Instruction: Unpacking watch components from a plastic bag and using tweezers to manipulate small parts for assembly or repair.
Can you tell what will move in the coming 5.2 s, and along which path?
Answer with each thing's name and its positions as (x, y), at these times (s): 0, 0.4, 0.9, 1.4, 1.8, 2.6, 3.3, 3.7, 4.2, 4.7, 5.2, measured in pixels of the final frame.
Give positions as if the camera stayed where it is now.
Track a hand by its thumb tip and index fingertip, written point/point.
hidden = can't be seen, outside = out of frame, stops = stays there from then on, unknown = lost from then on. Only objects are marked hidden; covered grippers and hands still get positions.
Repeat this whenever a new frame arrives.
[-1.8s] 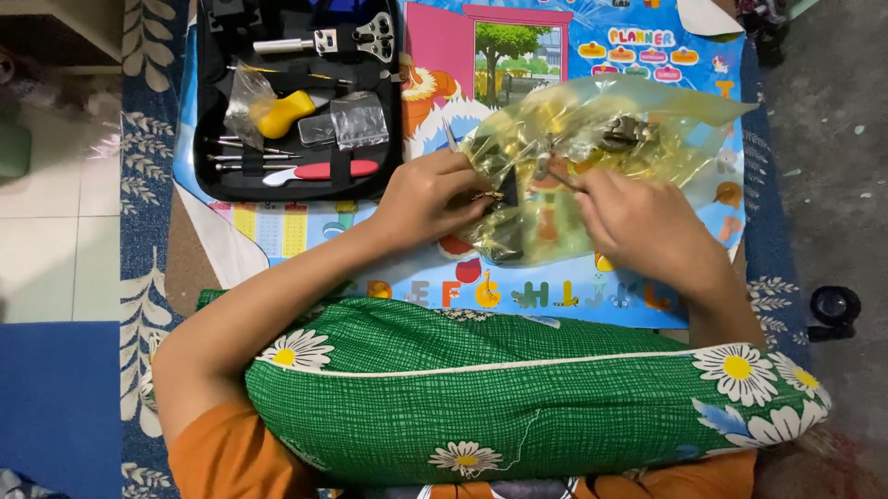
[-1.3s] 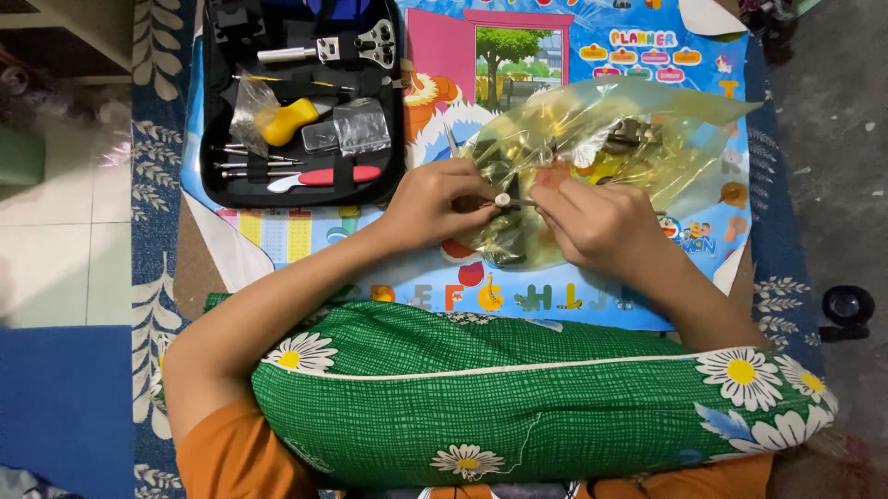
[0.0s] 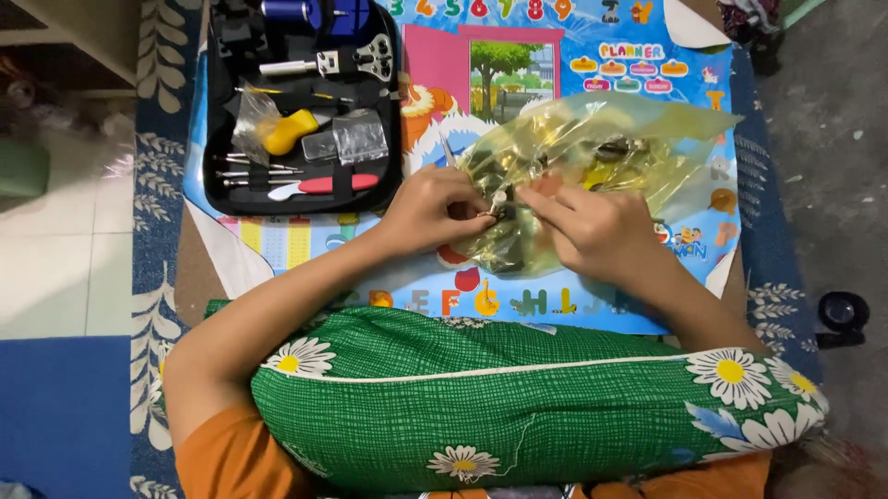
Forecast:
small watchmaker's hammer: (522, 202) (516, 212) (520, 211) (516, 212) (515, 220) (522, 214) (513, 216) (529, 219) (538, 187) (535, 196) (531, 199)
gold metal watch band: (490, 213) (484, 215) (485, 216) (484, 216) (481, 220) (482, 219) (480, 221) (485, 219) (486, 197) (479, 189) (477, 185)
left hand: (492, 218)/(485, 213) (490, 218)/(482, 216) (489, 218)/(481, 217) (487, 220)/(478, 217) (487, 220)/(477, 219) (487, 221)/(477, 222) (484, 220)/(475, 220) (489, 224)/(477, 221) (486, 202)/(489, 192) (481, 192)/(480, 187) (487, 194)/(467, 187)
right hand: (546, 203)/(522, 191) (549, 208)/(517, 198) (543, 207)/(519, 200) (540, 213)/(515, 201) (556, 216)/(513, 201) (560, 219)/(512, 193) (541, 215)/(512, 201) (550, 215)/(514, 192) (539, 194)/(530, 173) (533, 200)/(533, 189) (532, 204)/(531, 191)

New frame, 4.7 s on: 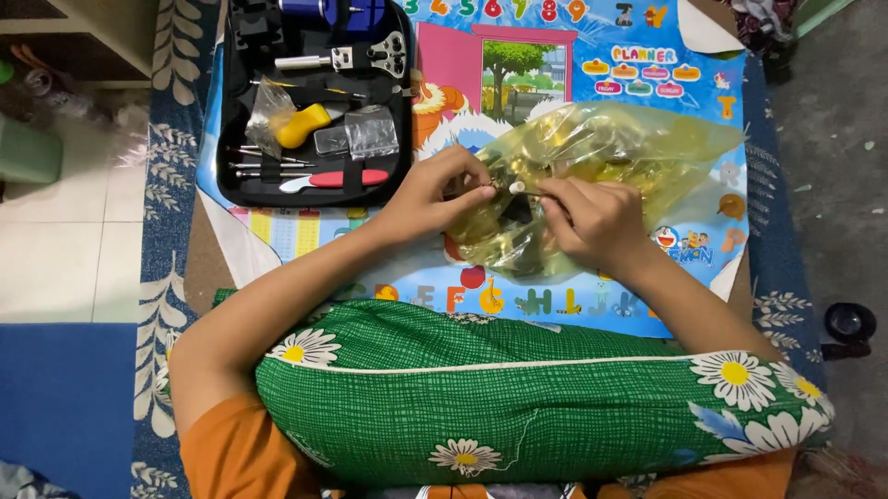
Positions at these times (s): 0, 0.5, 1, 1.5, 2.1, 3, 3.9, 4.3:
small watchmaker's hammer: (544, 195) (540, 200) (548, 204) (545, 217) (546, 216) (575, 185) (561, 172) (581, 175)
gold metal watch band: (488, 187) (487, 182) (491, 200) (504, 219) stops
left hand: (490, 190)/(490, 185) (496, 192)/(476, 184) (498, 206)/(482, 193) (503, 215)/(505, 206) (510, 219)/(497, 207) stops
right hand: (541, 200)/(542, 189) (540, 204)/(540, 191) (538, 207)/(541, 193) (540, 222)/(537, 202) (541, 224)/(535, 203) (565, 194)/(562, 176) (559, 183)/(559, 159) (520, 237)/(518, 203)

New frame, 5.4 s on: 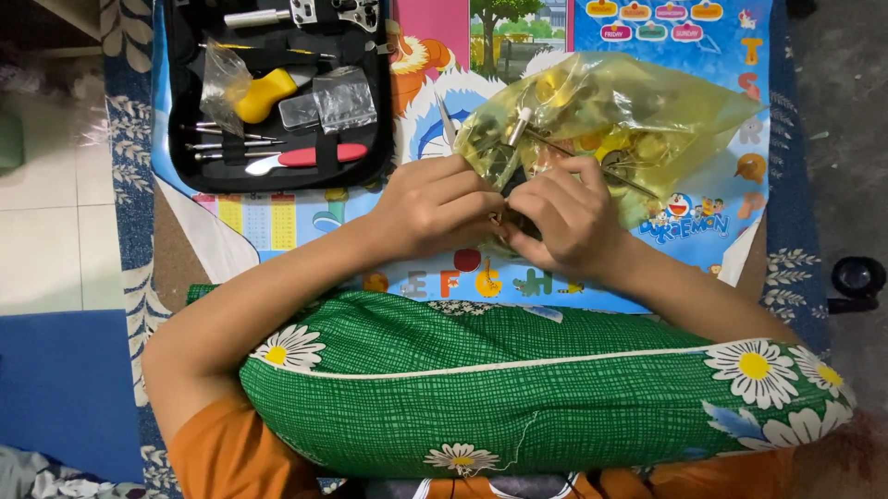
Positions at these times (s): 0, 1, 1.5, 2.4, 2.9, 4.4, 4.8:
right hand: (493, 222)/(510, 205) (519, 220)/(499, 213) (520, 216)/(511, 222) (508, 232)/(495, 194) (509, 220)/(495, 201) (508, 213)/(505, 209) (508, 210)/(503, 208)

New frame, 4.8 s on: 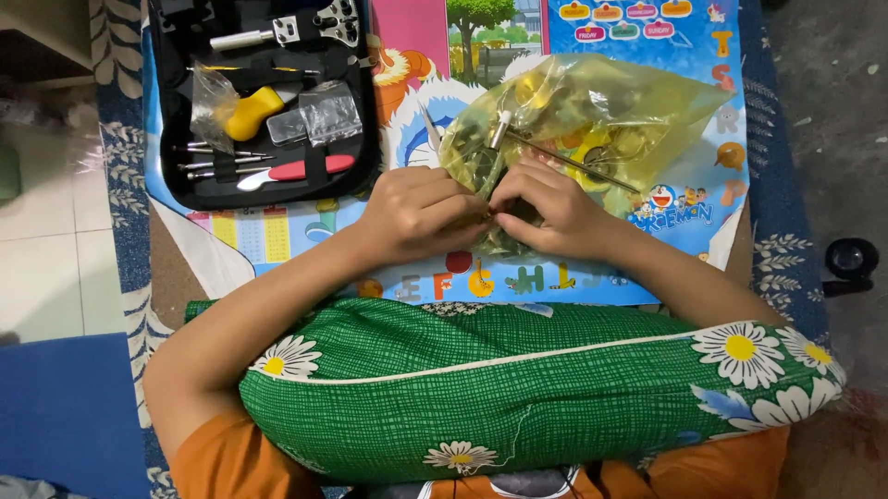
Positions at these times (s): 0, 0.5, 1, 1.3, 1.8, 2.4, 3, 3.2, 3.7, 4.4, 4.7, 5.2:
right hand: (494, 211)/(490, 210) (495, 213)/(489, 208) (495, 217)/(485, 212) (496, 214)/(490, 215) (494, 210)/(491, 214) (489, 211)/(488, 198) (559, 159)/(559, 154) (593, 125)/(568, 105) (569, 139)/(557, 130) (612, 141)/(587, 104) (611, 139)/(589, 108) (654, 142)/(631, 119)

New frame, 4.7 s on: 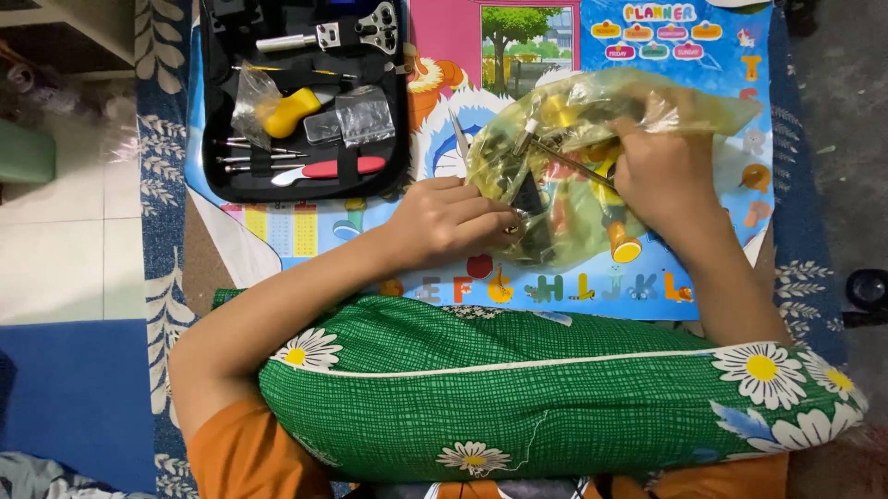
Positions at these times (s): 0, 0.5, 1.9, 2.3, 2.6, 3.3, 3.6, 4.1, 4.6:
left hand: (517, 238)/(505, 220) (518, 238)/(505, 219) (509, 234)/(504, 222) (508, 233)/(506, 221) (506, 234)/(503, 225) (512, 238)/(508, 226) (503, 224)/(503, 220) (507, 237)/(502, 226) (509, 235)/(504, 224)
right hand: (635, 155)/(615, 124) (679, 159)/(656, 136) (632, 135)/(641, 126) (617, 133)/(641, 134) (623, 126)/(645, 136) (608, 139)/(573, 75) (593, 140)/(553, 85) (599, 132)/(600, 116) (586, 146)/(594, 130)

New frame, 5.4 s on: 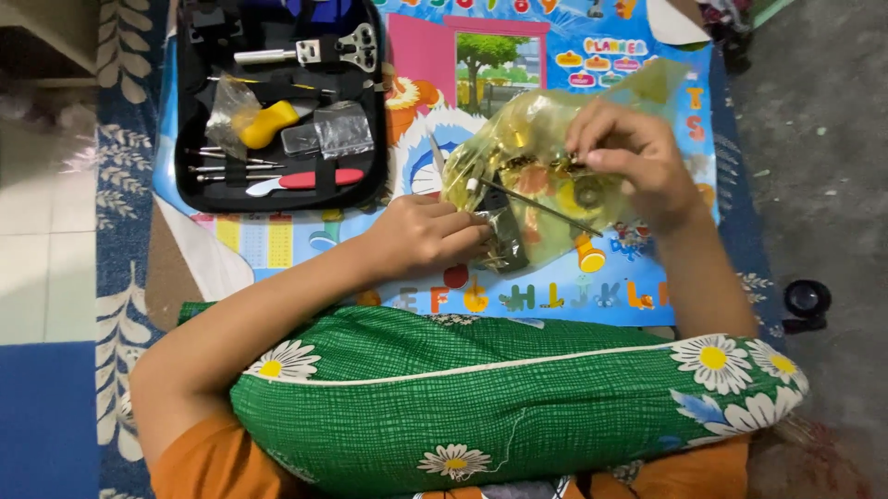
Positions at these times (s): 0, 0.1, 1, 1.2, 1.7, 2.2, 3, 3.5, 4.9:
gold metal watch band: (487, 241) (487, 243) (487, 244) (487, 242) (483, 235) (482, 231) (484, 210) (478, 213) (480, 224)
left hand: (486, 243)/(479, 234) (487, 242)/(482, 235) (490, 243)/(484, 234) (490, 244)/(483, 234) (487, 239)/(483, 230) (486, 236)/(478, 222) (479, 218)/(483, 199) (479, 220)/(489, 203) (484, 231)/(486, 216)
right hand: (583, 162)/(579, 160) (580, 172)/(572, 174) (534, 204)/(529, 206) (529, 203)/(521, 185) (502, 249)/(482, 247) (497, 217)/(488, 222) (492, 194)/(487, 196) (491, 193)/(491, 197) (486, 211)/(493, 212)

